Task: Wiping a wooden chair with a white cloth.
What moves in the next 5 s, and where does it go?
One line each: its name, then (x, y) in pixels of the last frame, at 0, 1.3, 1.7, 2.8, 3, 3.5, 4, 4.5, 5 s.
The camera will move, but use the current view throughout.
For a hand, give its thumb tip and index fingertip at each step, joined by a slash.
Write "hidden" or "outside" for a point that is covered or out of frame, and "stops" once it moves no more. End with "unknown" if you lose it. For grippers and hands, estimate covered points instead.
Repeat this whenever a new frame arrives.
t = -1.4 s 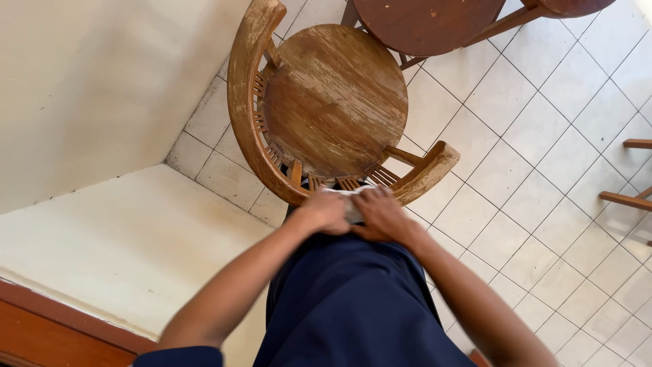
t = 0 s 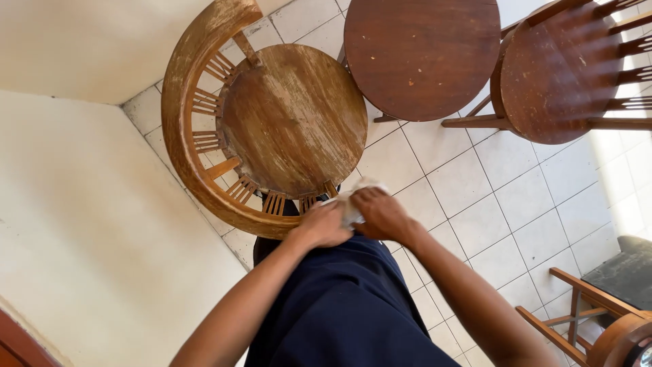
white cloth: (350, 203) (347, 204) (296, 210) (239, 200) (198, 172) (282, 216) (290, 208) (271, 217) (322, 207)
left hand: (344, 235)/(341, 210) (340, 243)/(333, 205) (286, 244)/(289, 207) (218, 221)/(229, 194) (173, 198)/(192, 169) (221, 172)/(234, 159) (263, 205)/(287, 190) (259, 205)/(285, 195) (258, 200)/(285, 190)
right hand: (354, 227)/(353, 197) (347, 238)/(347, 197) (304, 252)/(304, 207) (241, 228)/(252, 203) (181, 201)/(205, 174) (268, 232)/(282, 228) (288, 209)/(306, 209) (284, 221)/(292, 213) (315, 219)/(330, 208)

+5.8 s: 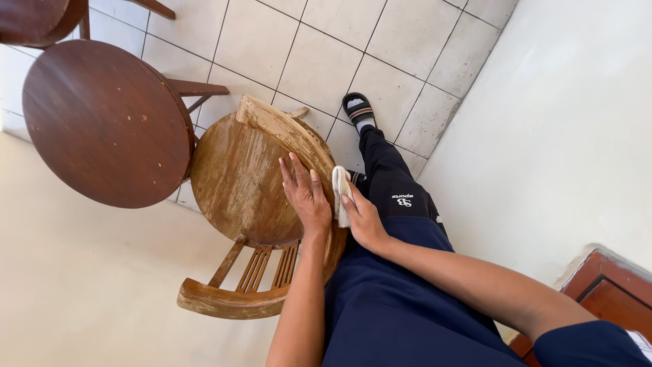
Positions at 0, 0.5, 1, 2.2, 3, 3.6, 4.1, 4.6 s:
white cloth: (341, 194) (343, 168) (308, 117) (253, 118) (256, 116) (403, 234) (383, 225) (349, 159)
left hand: (313, 173)/(293, 154) (316, 168)/(302, 145) (314, 174)/(306, 148) (293, 143)/(274, 140) (312, 174)/(309, 159) (406, 230)/(386, 218) (383, 233)/(384, 234) (350, 174)/(343, 167)
right hand: (343, 195)/(344, 173) (338, 170)/(344, 148) (305, 119)/(302, 94) (251, 113)/(254, 108) (242, 105)/(254, 108) (431, 234)/(418, 237) (313, 229)/(310, 222) (309, 225)/(326, 215)

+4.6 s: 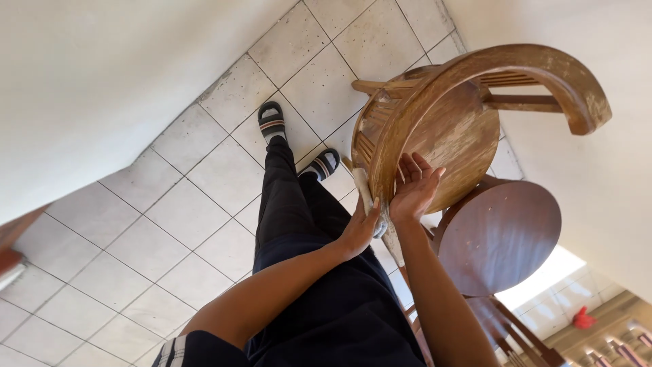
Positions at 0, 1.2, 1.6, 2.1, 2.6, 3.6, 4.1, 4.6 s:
white cloth: (366, 196) (415, 65) (432, 30) (392, 79) (444, 20) (484, 11) (443, 28) (434, 29)
left hand: (377, 192)/(369, 182) (416, 88)/(417, 59) (437, 55)/(441, 19) (393, 94)/(388, 72) (434, 44)/(440, 18) (469, 29)/(483, 5) (447, 39)/(443, 18) (444, 21)/(435, 23)
right hand: (443, 170)/(414, 156) (409, 153)/(402, 153) (410, 135)/(396, 146) (414, 112)/(398, 119) (433, 77)/(409, 89) (433, 80)/(410, 97) (434, 76)/(415, 92) (436, 77)/(414, 93)

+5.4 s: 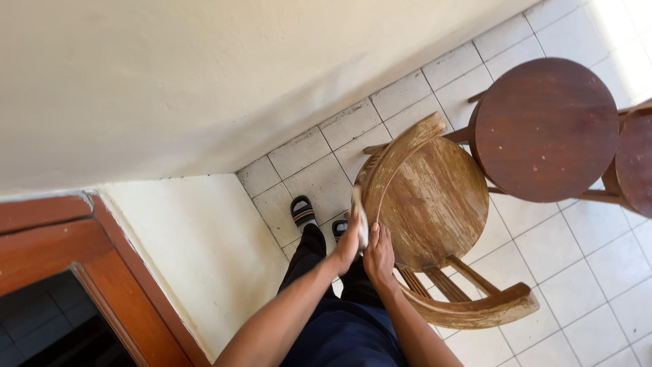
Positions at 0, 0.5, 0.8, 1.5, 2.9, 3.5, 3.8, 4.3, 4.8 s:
white cloth: (360, 215) (358, 213) (371, 171) (381, 153) (405, 139) (434, 129) (401, 142) (418, 143) (422, 159)
left hand: (354, 213)/(357, 208) (360, 216)/(353, 199) (374, 170)/(367, 160) (382, 158)/(375, 142) (400, 143)/(402, 128) (426, 131)/(432, 121) (400, 143)/(402, 131) (418, 164)/(414, 160) (422, 157)/(411, 158)
right hand: (374, 229)/(375, 223) (370, 230)/(375, 224) (367, 230)/(372, 220) (367, 225)/(374, 217) (402, 168)/(391, 168) (404, 157)/(394, 165) (401, 158)/(393, 166) (398, 153)/(394, 164) (398, 153)/(393, 165)

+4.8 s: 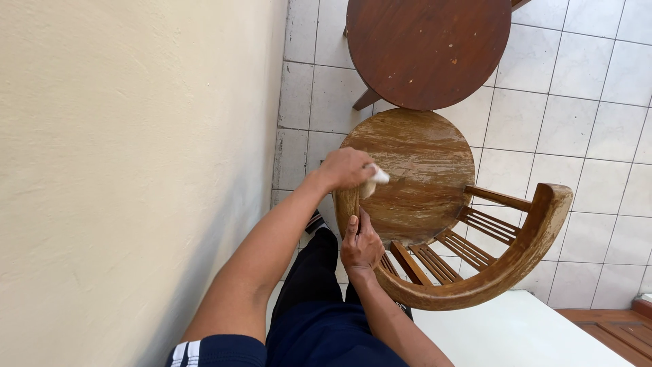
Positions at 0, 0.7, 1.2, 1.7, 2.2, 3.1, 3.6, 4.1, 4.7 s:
white cloth: (372, 176) (355, 155) (308, 132) (345, 125) (327, 168) (362, 177) (362, 173) (333, 147) (330, 180)
left hand: (371, 177)/(364, 185) (361, 162)/(348, 141) (311, 145)/(301, 131) (350, 136)/(343, 123) (336, 183)/(336, 172) (375, 205)/(354, 202) (370, 199)/(355, 192) (334, 155)/(337, 152) (336, 179)/(334, 165)

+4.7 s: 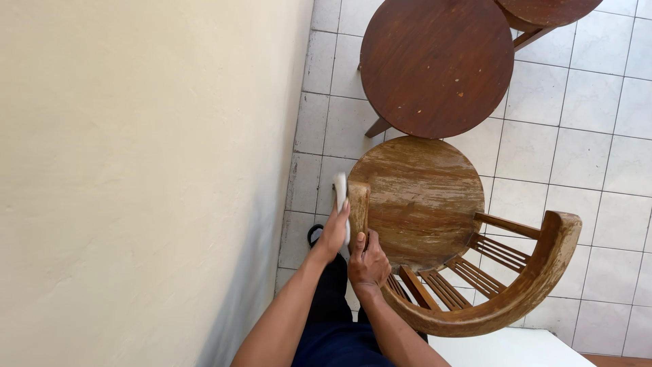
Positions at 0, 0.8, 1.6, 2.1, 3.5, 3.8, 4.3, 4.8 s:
white cloth: (341, 204) (342, 181) (354, 187) (344, 244) (355, 275) (355, 276) (346, 276) (354, 281)
left hand: (347, 202)/(345, 190) (347, 190)/(342, 169) (361, 203)/(343, 179) (356, 251)/(337, 236) (359, 275)/(348, 263) (360, 281)/(348, 263) (346, 280)/(349, 263) (353, 280)/(347, 264)
right hand: (361, 232)/(366, 231) (374, 263)/(367, 241) (399, 300)/(390, 287) (405, 317)/(397, 287) (419, 340)/(409, 296) (436, 331)/(436, 293) (439, 344)/(429, 302) (443, 340)/(428, 298)

